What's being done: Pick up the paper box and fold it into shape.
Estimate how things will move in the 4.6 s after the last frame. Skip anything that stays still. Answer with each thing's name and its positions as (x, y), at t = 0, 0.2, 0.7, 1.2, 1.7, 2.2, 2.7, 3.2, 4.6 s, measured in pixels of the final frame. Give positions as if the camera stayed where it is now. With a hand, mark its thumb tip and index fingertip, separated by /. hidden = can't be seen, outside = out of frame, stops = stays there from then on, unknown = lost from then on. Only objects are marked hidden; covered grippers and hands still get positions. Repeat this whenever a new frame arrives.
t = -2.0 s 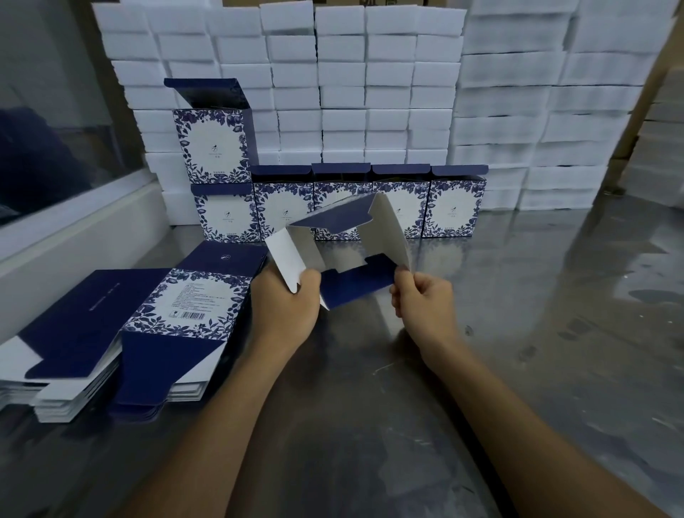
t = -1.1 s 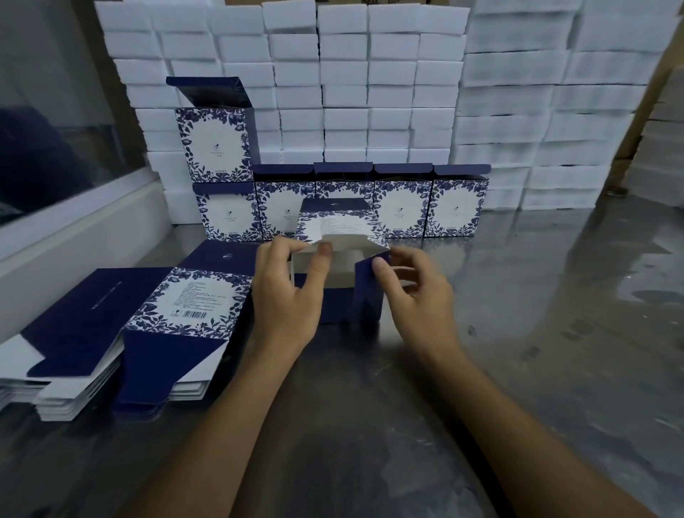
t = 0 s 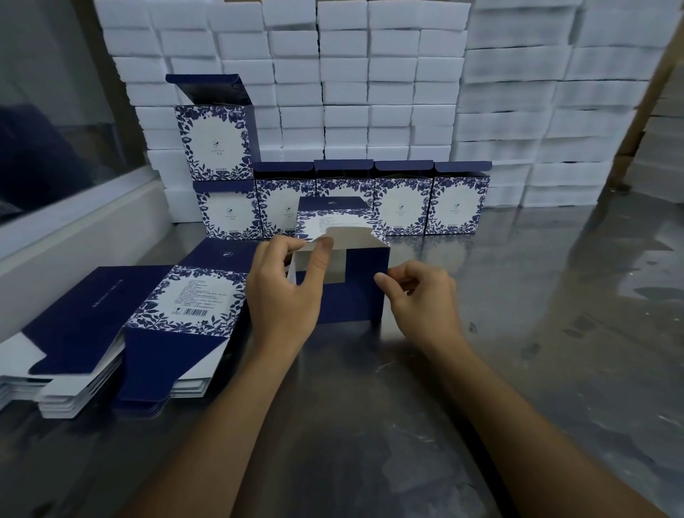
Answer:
navy floral paper box: (341, 265) (339, 265) (341, 266) (364, 269) (360, 270) (360, 269) (363, 269) (353, 266) (352, 267)
left hand: (324, 239)/(311, 254) (324, 239)/(308, 253) (325, 240)/(310, 252) (329, 249)/(319, 244) (328, 257)/(306, 283) (337, 289)/(314, 309) (336, 288)/(321, 292) (315, 251)/(320, 237) (314, 254)/(316, 247)
right hand: (379, 273)/(382, 280) (372, 287)/(381, 280) (364, 276)/(388, 233) (407, 238)/(402, 250) (400, 241)/(398, 251) (401, 241)/(400, 248) (402, 256)/(402, 244) (395, 253)/(392, 252) (385, 255)/(385, 241)

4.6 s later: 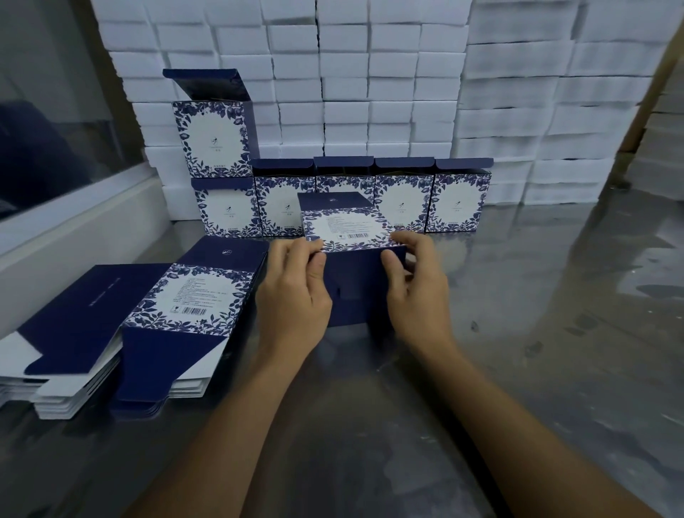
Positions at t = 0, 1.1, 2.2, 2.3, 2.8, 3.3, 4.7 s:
navy floral paper box: (353, 265) (350, 259) (339, 250) (348, 253) (349, 238) (358, 249) (360, 262)
left hand: (314, 252)/(317, 245) (338, 280)/(298, 232) (342, 268)/(307, 247) (336, 265)/(317, 252) (359, 297)/(307, 256) (360, 309)/(317, 249) (340, 255)/(314, 204)
right hand: (386, 252)/(387, 239) (361, 283)/(391, 234) (381, 245)/(360, 242) (391, 240)/(361, 244) (410, 245)/(409, 267) (413, 256)/(417, 283) (416, 228)/(401, 236)

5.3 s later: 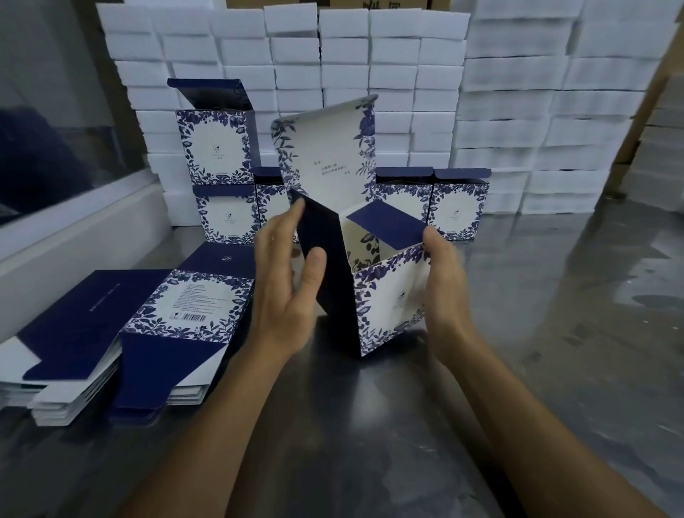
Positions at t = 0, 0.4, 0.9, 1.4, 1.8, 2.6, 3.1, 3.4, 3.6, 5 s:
navy floral paper box: (363, 272) (358, 269) (351, 265) (355, 262) (358, 264) (361, 274) (362, 277) (354, 281) (347, 285) (361, 279)
left hand: (313, 246)/(299, 200) (296, 232)/(270, 226) (281, 252)/(293, 271) (306, 261)/(304, 297) (312, 263)/(317, 299) (277, 248)/(308, 255) (316, 246)/(288, 234) (338, 263)/(294, 225) (334, 258)/(299, 219) (333, 258)/(335, 251)
right hand: (426, 230)/(405, 240) (409, 235)/(399, 257) (390, 239)/(388, 231) (394, 236)/(396, 230) (400, 234)/(401, 232) (421, 235)/(410, 254) (406, 238)/(379, 241) (407, 246)/(410, 244) (405, 250)/(403, 252) (352, 258)/(347, 255)

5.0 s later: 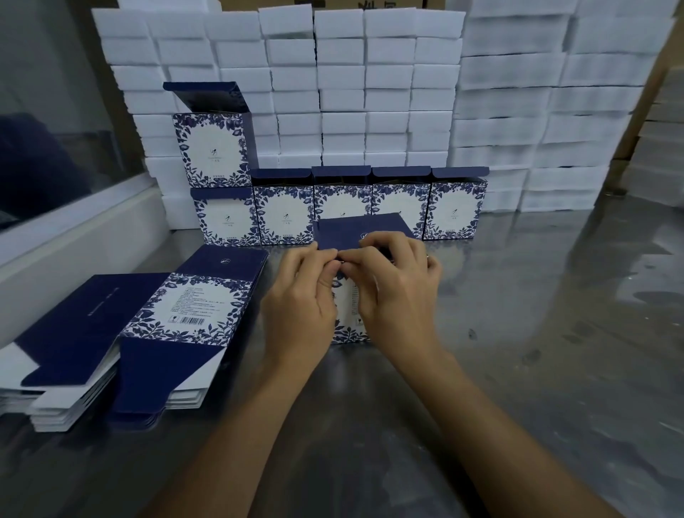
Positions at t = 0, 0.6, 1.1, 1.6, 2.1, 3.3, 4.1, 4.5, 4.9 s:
navy floral paper box: (358, 280) (357, 279) (351, 279) (352, 275) (344, 281) (352, 279) (357, 281) (350, 280) (307, 270)
left hand: (330, 259)/(332, 252) (319, 257)/(320, 250) (300, 256)/(305, 243) (331, 263)/(294, 222) (304, 253)/(283, 218) (324, 264)/(328, 244) (320, 260)/(329, 247) (305, 258)/(316, 247) (346, 275)/(301, 231)
right hand: (349, 259)/(344, 256) (384, 256)/(387, 241) (412, 249)/(408, 225) (359, 273)/(388, 240) (350, 287)/(407, 225) (367, 262)/(366, 248) (368, 258)/(367, 255) (386, 256)/(386, 244) (366, 266)/(358, 238)

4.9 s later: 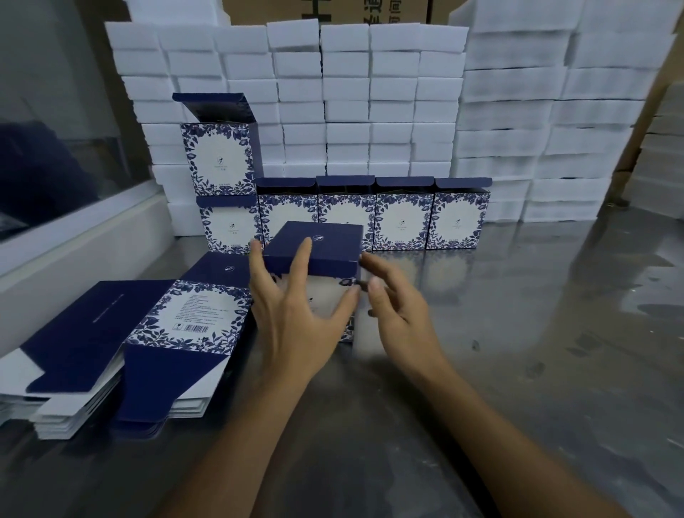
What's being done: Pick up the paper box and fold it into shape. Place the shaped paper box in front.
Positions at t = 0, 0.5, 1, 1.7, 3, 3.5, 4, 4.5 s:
navy floral paper box: (311, 280) (309, 201) (290, 147) (282, 155) stops
navy floral paper box: (146, 326) (146, 326) (146, 326) (146, 326) (142, 330) (212, 279) (311, 290) (327, 289)
left hand: (350, 285)/(306, 240) (355, 220)/(304, 173) (326, 158)/(283, 121) (304, 219)/(293, 178) (233, 308)/(234, 296) (307, 312)/(328, 273) (295, 286)/(284, 260) (260, 280)/(254, 264)
right hand: (371, 276)/(363, 249) (381, 291)/(378, 297) (374, 268)/(373, 279) (365, 260)/(365, 273) (381, 289)/(375, 291) (356, 267)/(328, 280) (409, 275)/(399, 276) (395, 283)/(398, 268)

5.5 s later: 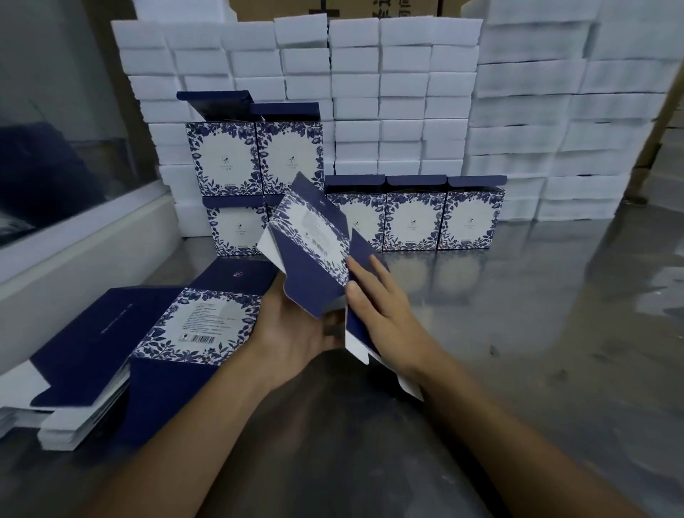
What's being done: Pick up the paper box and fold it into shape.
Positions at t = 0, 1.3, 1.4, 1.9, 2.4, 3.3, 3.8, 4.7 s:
navy floral paper box: (333, 272) (345, 256) (345, 256) (334, 252) (347, 259) (339, 247) (340, 252) (340, 266)
left hand: (297, 266)/(346, 268) (290, 264)/(301, 281) (285, 264)/(292, 292) (271, 259)/(276, 291) (308, 270)/(305, 297) (323, 290)/(334, 297) (320, 289)/(331, 303) (305, 295)/(287, 230)
right hand: (349, 281)/(343, 254) (427, 243)/(403, 264) (436, 245)/(427, 239) (406, 290)/(382, 257) (387, 267)/(388, 268) (351, 293)/(352, 331) (380, 272)/(377, 309) (391, 272)/(405, 279)

